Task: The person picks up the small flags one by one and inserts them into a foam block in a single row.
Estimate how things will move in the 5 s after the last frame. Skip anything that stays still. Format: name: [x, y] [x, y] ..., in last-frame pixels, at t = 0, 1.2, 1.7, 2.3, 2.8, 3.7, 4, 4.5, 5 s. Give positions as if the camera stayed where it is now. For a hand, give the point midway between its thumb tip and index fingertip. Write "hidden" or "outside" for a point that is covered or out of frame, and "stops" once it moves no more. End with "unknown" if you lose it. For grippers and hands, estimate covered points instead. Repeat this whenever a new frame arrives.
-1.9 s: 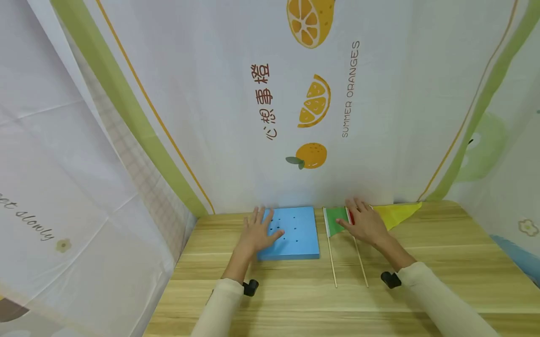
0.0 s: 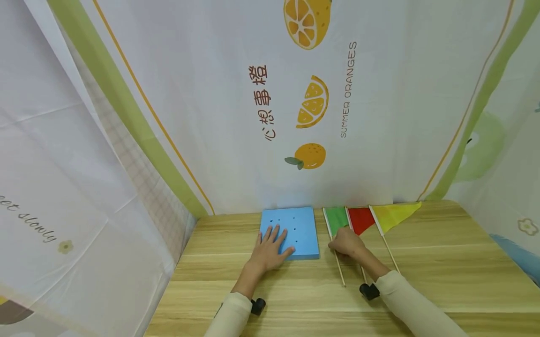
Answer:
green flag on a stick: [336, 220] [331, 208] [329, 189] [329, 174] [326, 168] [315, 162] [310, 162] [304, 166] [298, 170]
right hand: [334, 250] [327, 241] [324, 228] [320, 217] [316, 206] [304, 194] [299, 193] [292, 192] [287, 194]

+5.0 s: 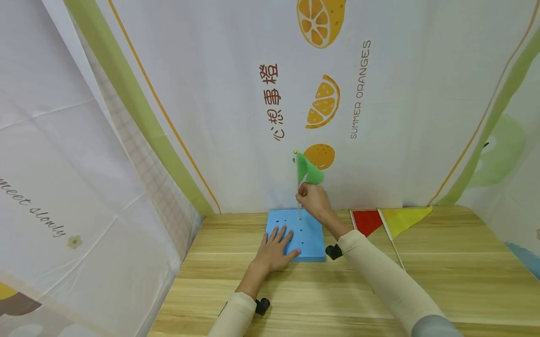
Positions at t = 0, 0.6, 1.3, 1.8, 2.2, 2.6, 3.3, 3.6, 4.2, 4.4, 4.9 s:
green flag on a stick: [307, 171] [308, 176] [308, 175] [304, 182] stops
right hand: [294, 195] [294, 199] [298, 199] [313, 203] [328, 209] [347, 217] [357, 244] [360, 251] [365, 254] stops

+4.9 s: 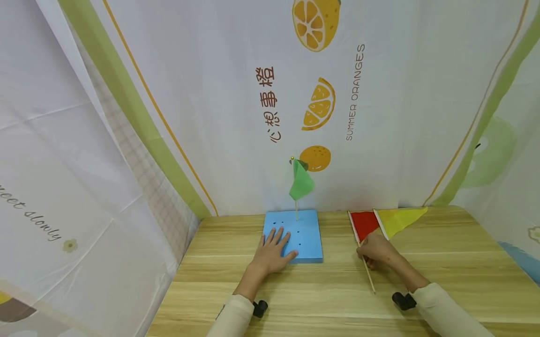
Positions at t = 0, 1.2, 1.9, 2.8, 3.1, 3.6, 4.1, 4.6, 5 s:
red flag on a stick: [364, 224] [361, 217] [358, 208] [357, 191] [356, 184] [354, 175] [353, 169] [346, 164] [340, 162]
right hand: [360, 257] [356, 250] [350, 240] [343, 228] [340, 224] [334, 219] [332, 214] [326, 210] [321, 207]

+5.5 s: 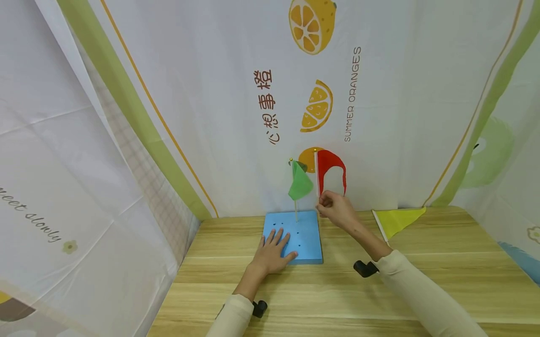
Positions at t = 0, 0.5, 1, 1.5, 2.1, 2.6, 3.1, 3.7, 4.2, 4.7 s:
red flag on a stick: [327, 162] [318, 164] [310, 166] [303, 171] [302, 175] [301, 181] [302, 182] [302, 182] stops
right hand: [313, 208] [306, 207] [297, 208] [292, 207] [290, 207] [290, 212] [290, 212] [292, 213] [297, 215] [307, 215]

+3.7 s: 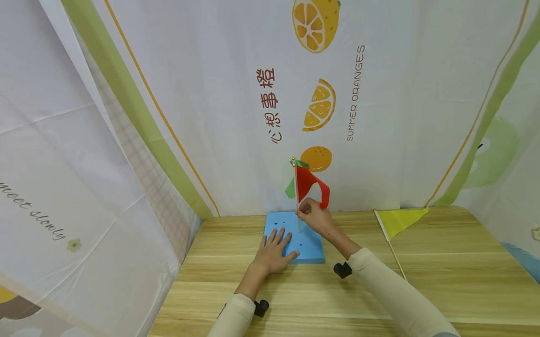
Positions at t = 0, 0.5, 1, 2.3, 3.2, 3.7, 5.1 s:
right hand: [294, 212] [299, 214] [309, 215] [350, 215] [379, 222] [387, 237] [396, 257]

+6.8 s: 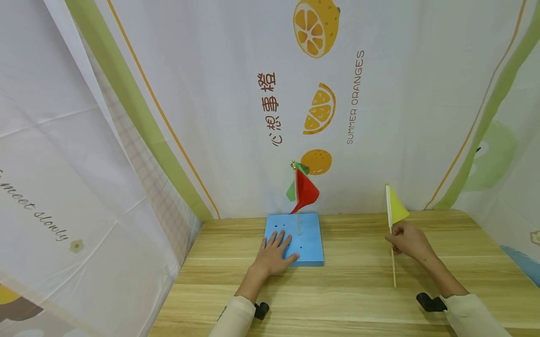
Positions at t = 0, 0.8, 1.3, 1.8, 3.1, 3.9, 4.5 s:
yellow flag on a stick: [396, 208] [396, 189] [392, 178] [384, 172] [350, 177] [324, 179] [309, 189]
right hand: [387, 239] [383, 229] [377, 221] [368, 216] [338, 206] [311, 208] [298, 215]

